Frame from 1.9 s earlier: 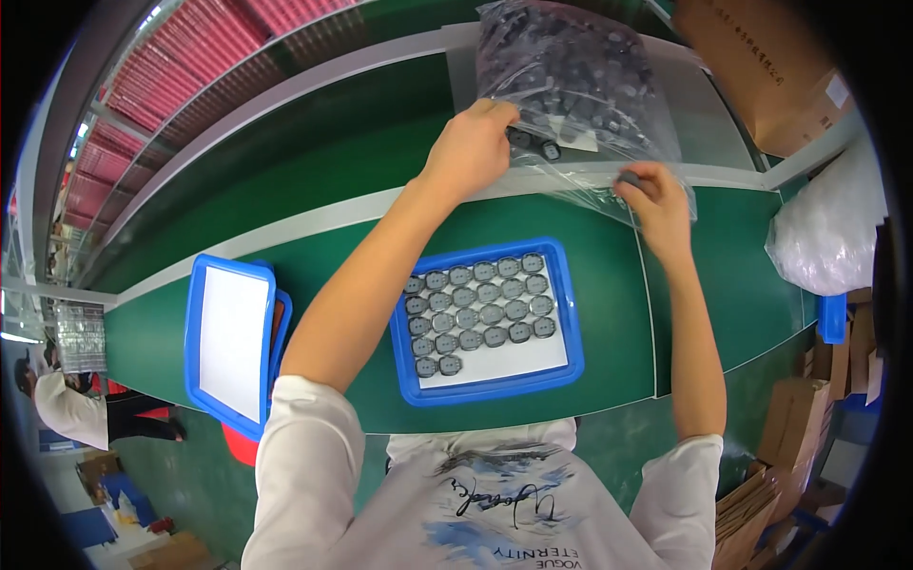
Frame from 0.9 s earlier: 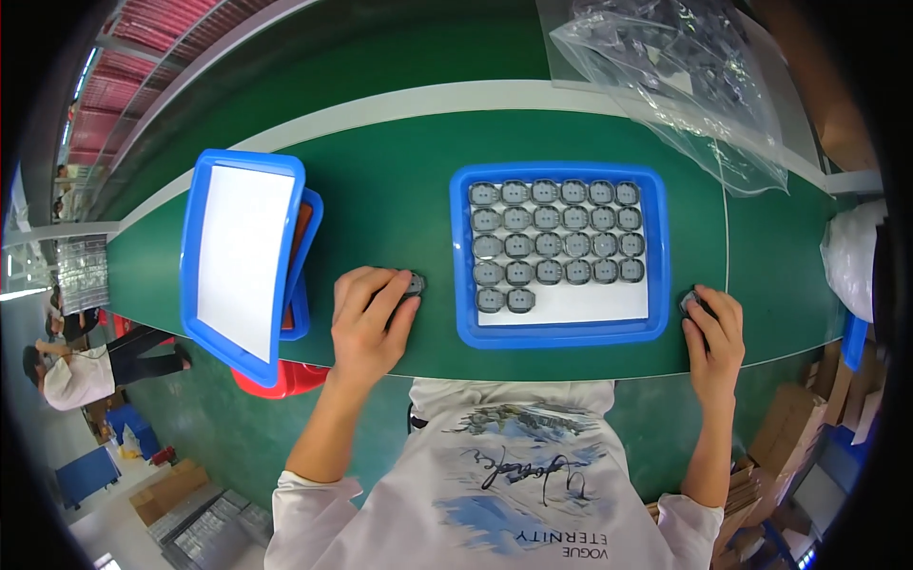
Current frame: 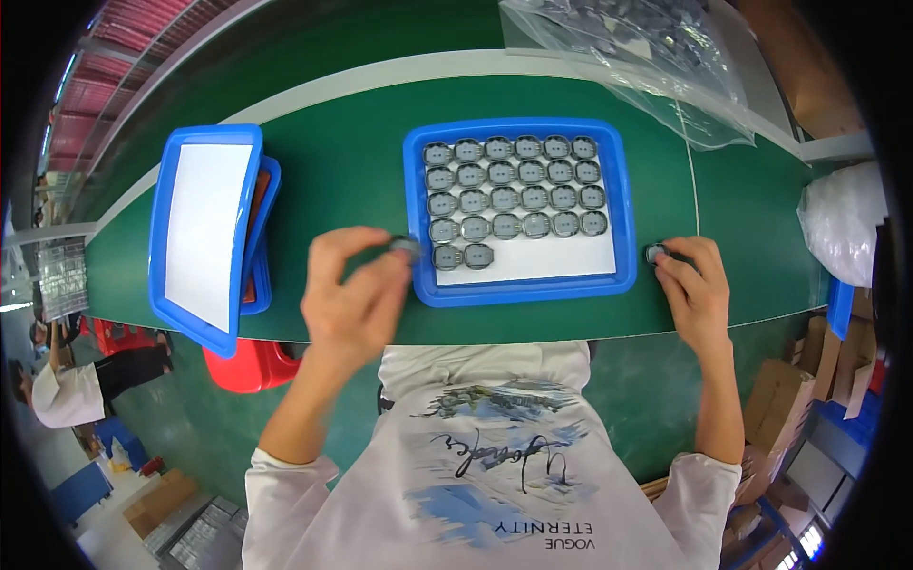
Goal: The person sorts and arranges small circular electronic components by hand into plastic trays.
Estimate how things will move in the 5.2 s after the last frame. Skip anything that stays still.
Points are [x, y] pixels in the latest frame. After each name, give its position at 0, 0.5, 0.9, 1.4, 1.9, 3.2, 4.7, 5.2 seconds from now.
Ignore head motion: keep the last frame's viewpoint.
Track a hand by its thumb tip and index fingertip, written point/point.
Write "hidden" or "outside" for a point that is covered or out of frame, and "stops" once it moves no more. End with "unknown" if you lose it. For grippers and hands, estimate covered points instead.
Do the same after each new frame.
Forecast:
blue plastic tray with white liner: [519, 212] [519, 212] [519, 212] [519, 212] [519, 212] [519, 212] [519, 205] [380, 2]
round gray component: [405, 249] [509, 254] stops
round gray component: [656, 255] [535, 255] stops
round gray component: hidden hidden hidden hidden hidden [359, 249] [564, 253] [564, 253]
round gray component: hidden hidden hidden hidden [626, 60] [672, 232] [594, 251] [594, 251]
left hand: [397, 271]/[400, 255] [498, 273]/[502, 269] [499, 282]/[509, 266] [592, 110]/[592, 102] [572, 34]/[571, 25] [358, 268]/[360, 256] [394, 231]/[382, 187] outside/[280, 3]
right hand: [660, 275]/[660, 259] [552, 275]/[553, 269] [552, 275]/[553, 270] [624, 68]/[624, 54] [616, 63]/[617, 46] [675, 249]/[676, 235] [616, 250]/[614, 221] [512, 14]/[515, 14]

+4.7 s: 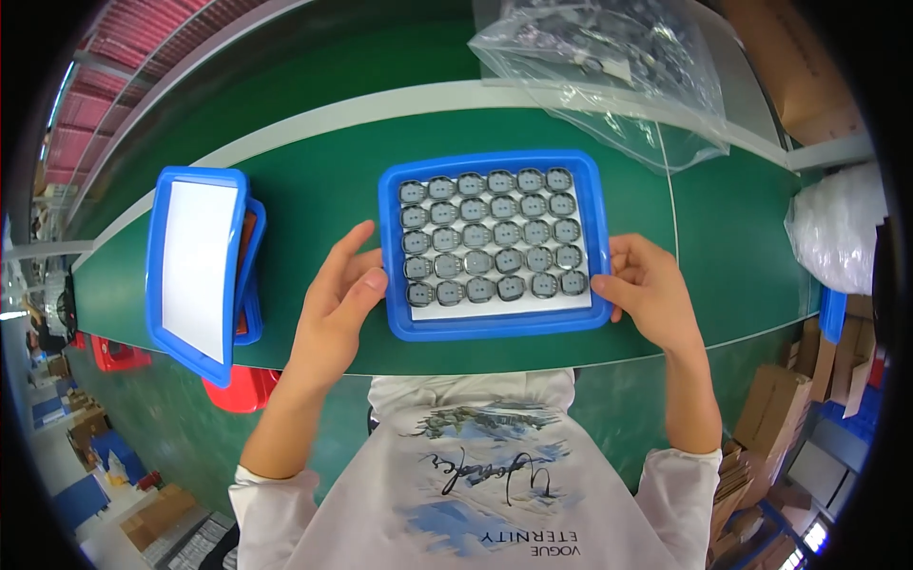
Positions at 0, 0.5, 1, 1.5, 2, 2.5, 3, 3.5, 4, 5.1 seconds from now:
blue plastic tray with white liner: [495, 244] [356, 46] [337, 40] [280, 42] stops
blue plastic tray with white liner: [197, 271] [197, 271] [197, 271] [201, 254] [440, 295] [520, 271] [509, 260] stops
left hand: [376, 272]/[367, 226] [242, 39]/[265, 42] [288, 40]/[288, 50] [172, 244]/[169, 232] [455, 212]/[470, 189] [437, 210]/[440, 173] [401, 203]/[407, 177] [408, 206]/[414, 182] [401, 204]/[403, 179] [447, 221]/[448, 200]
right hand: [594, 281]/[593, 251] [485, 51]/[490, 50] [400, 44]/[414, 39] [635, 114]/[642, 86] [571, 43]/[589, 31] [584, 60]/[597, 55] [590, 33]/[606, 25] [495, 221]/[500, 189] [446, 237]/[446, 211] [492, 278]/[482, 263]

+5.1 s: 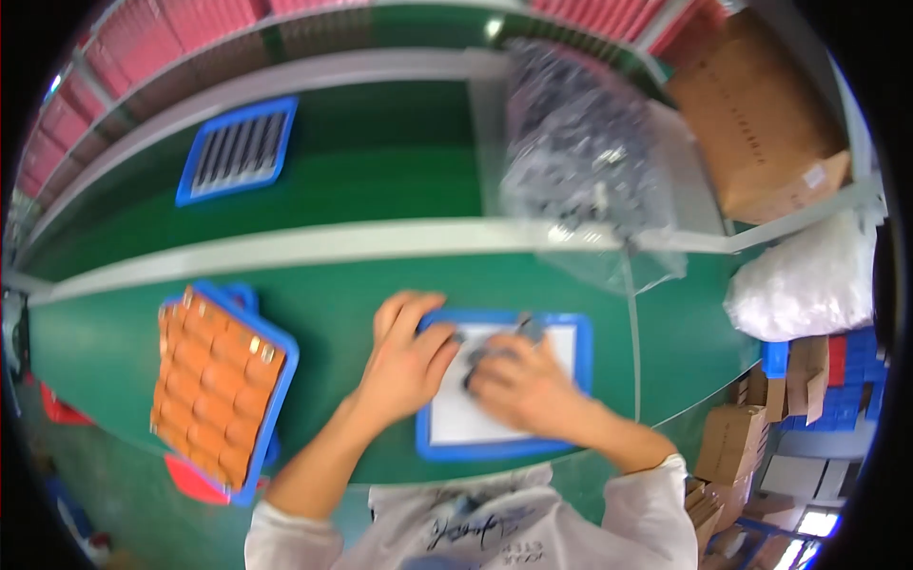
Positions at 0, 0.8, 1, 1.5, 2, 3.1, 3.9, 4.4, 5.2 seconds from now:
round gray component: hidden [438, 353] [442, 348] [454, 336] hidden hidden [442, 338] stops
round gray component: hidden [470, 347] [481, 346] [483, 329] hidden hidden [467, 339] [467, 339] [475, 336]
left hand: [450, 351]/[452, 334] [434, 360]/[446, 339] [438, 357]/[454, 336] [443, 344]/[460, 321] [472, 336]/[484, 327] [467, 342]/[479, 322] [494, 406]/[498, 393] [461, 382]/[472, 373] [454, 343]/[462, 331]
right hand: [488, 397]/[482, 386] [488, 380]/[501, 365] [482, 356]/[495, 343] [493, 352]/[481, 332] [514, 345]/[502, 322] [507, 345]/[499, 335] [507, 331]/[504, 317] [483, 322]/[474, 311] [508, 347]/[504, 341]

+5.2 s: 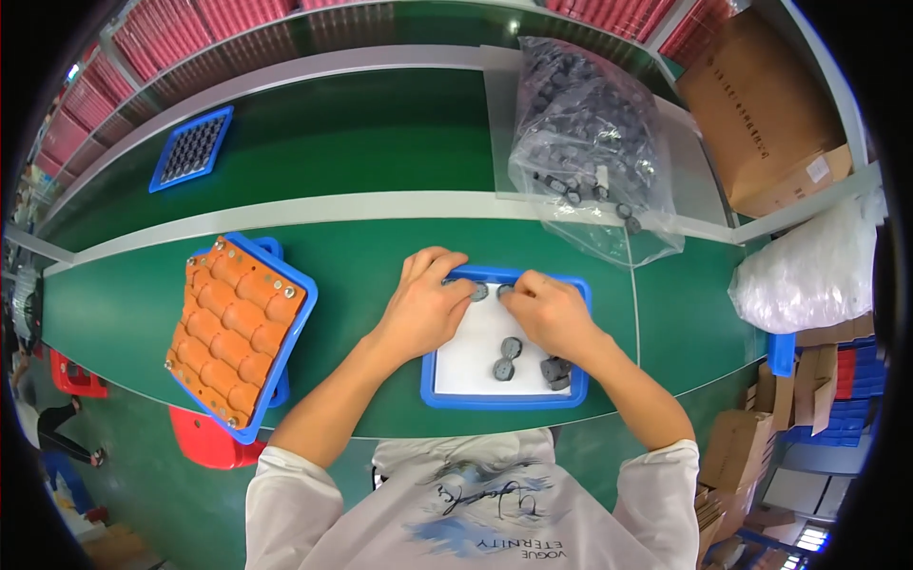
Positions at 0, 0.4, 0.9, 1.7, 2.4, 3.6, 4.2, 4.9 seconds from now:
round gray component: [504, 369] [504, 369] [504, 369] [497, 328] [510, 325] [518, 290] [494, 292] [508, 292]
round gray component: [511, 348] [511, 348] [520, 337] [534, 322] [548, 297] [538, 297] [516, 296] [535, 295]
round gray component: hidden hidden hidden hidden hidden hidden [538, 295] [556, 314]
left hand: [460, 304]/[467, 292] [452, 307]/[457, 293] [458, 323]/[457, 309] [489, 350]/[491, 334] [499, 339]/[512, 320] [506, 309]/[518, 289] [481, 297]/[499, 272] [514, 308]/[535, 279]
right hand: [510, 311]/[507, 305] [488, 310]/[488, 301] [481, 341]/[477, 330] [528, 326]/[524, 310] [536, 302]/[548, 297] [544, 309]/[544, 300] [558, 307]/[557, 293] [566, 324]/[562, 311]

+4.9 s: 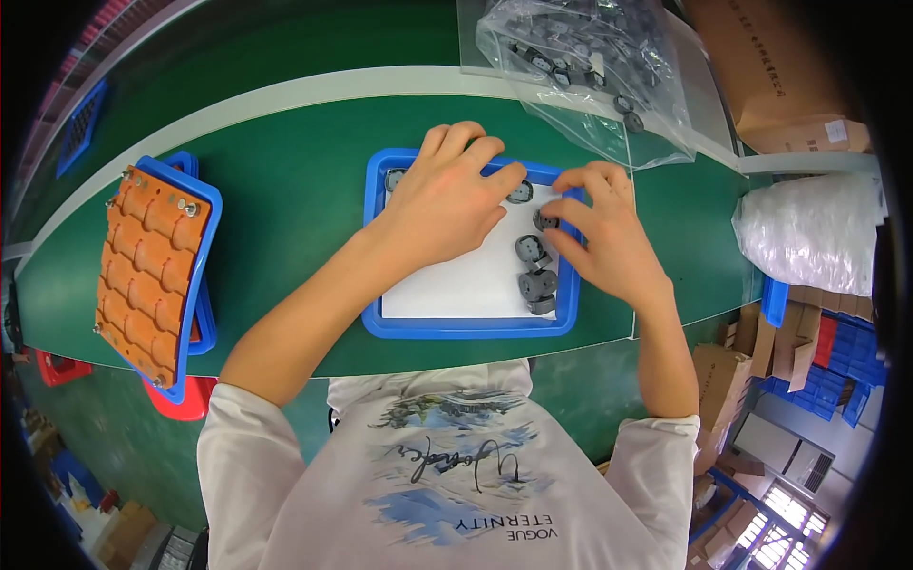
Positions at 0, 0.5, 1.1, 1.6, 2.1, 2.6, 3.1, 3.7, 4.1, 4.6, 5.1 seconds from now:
round gray component: [546, 218] [547, 220] [546, 194] stops
round gray component: [529, 248] [529, 248] [529, 248] [529, 248] [468, 257] [404, 223] [402, 206] stops
round gray component: hidden hidden hidden hidden [531, 270] [447, 260] [435, 213] stops
round gray component: hidden hidden hidden hidden hidden hidden [474, 280] [474, 280] [450, 271] [420, 261] [408, 239]
round gray component: hidden hidden hidden hidden hidden hidden [504, 292] [504, 292] [494, 294] [467, 276] [440, 244]
left hand: [491, 207]/[519, 170] [494, 205]/[515, 160] [516, 202]/[526, 185] [519, 237]/[528, 228] [448, 283]/[458, 267] [390, 242]/[392, 231] [405, 228]/[407, 212] [421, 250]/[422, 237] [440, 296]/[447, 277] [399, 280]/[410, 266] [393, 258]/[398, 243]
right hand: [558, 231]/[553, 214] [552, 232]/[556, 217] [557, 212]/[558, 197] [561, 249]/[567, 221] [530, 280]/[549, 268] [456, 279]/[455, 262] [455, 233]/[445, 222] [473, 233]/[476, 216] [495, 296]/[496, 276] [478, 295]/[472, 277] [451, 266]/[446, 252]

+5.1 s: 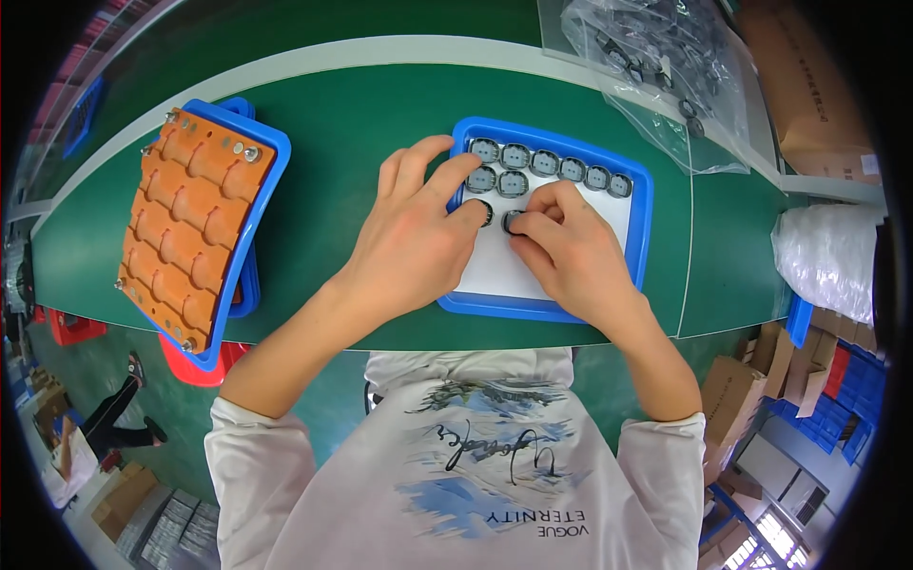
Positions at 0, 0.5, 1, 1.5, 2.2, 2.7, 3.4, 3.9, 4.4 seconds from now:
round gray component: [515, 222] [509, 211] [511, 211] [511, 211] [509, 210] hidden hidden hidden [486, 265]
round gray component: [583, 293] [583, 293] [533, 266] [543, 218] [535, 223] [532, 220] [526, 215] [546, 264] [529, 263]
round gray component: hidden hidden hidden [635, 70] [666, 251] [660, 257] [666, 255] stops
left hand: [463, 232]/[471, 216] [468, 228]/[476, 212] [505, 288]/[512, 278] [537, 289]/[547, 275] [488, 231]/[510, 214] [528, 222]/[553, 200] [520, 240]/[503, 215] [478, 261]/[467, 245] [465, 281]/[480, 261]
right hand: [520, 246]/[517, 231] [535, 241]/[529, 217] [578, 271]/[579, 246] [629, 80]/[635, 61] [654, 262]/[673, 244] [653, 268]/[661, 262] [647, 271]/[662, 254] [527, 277]/[538, 254] [532, 289]/[526, 256]

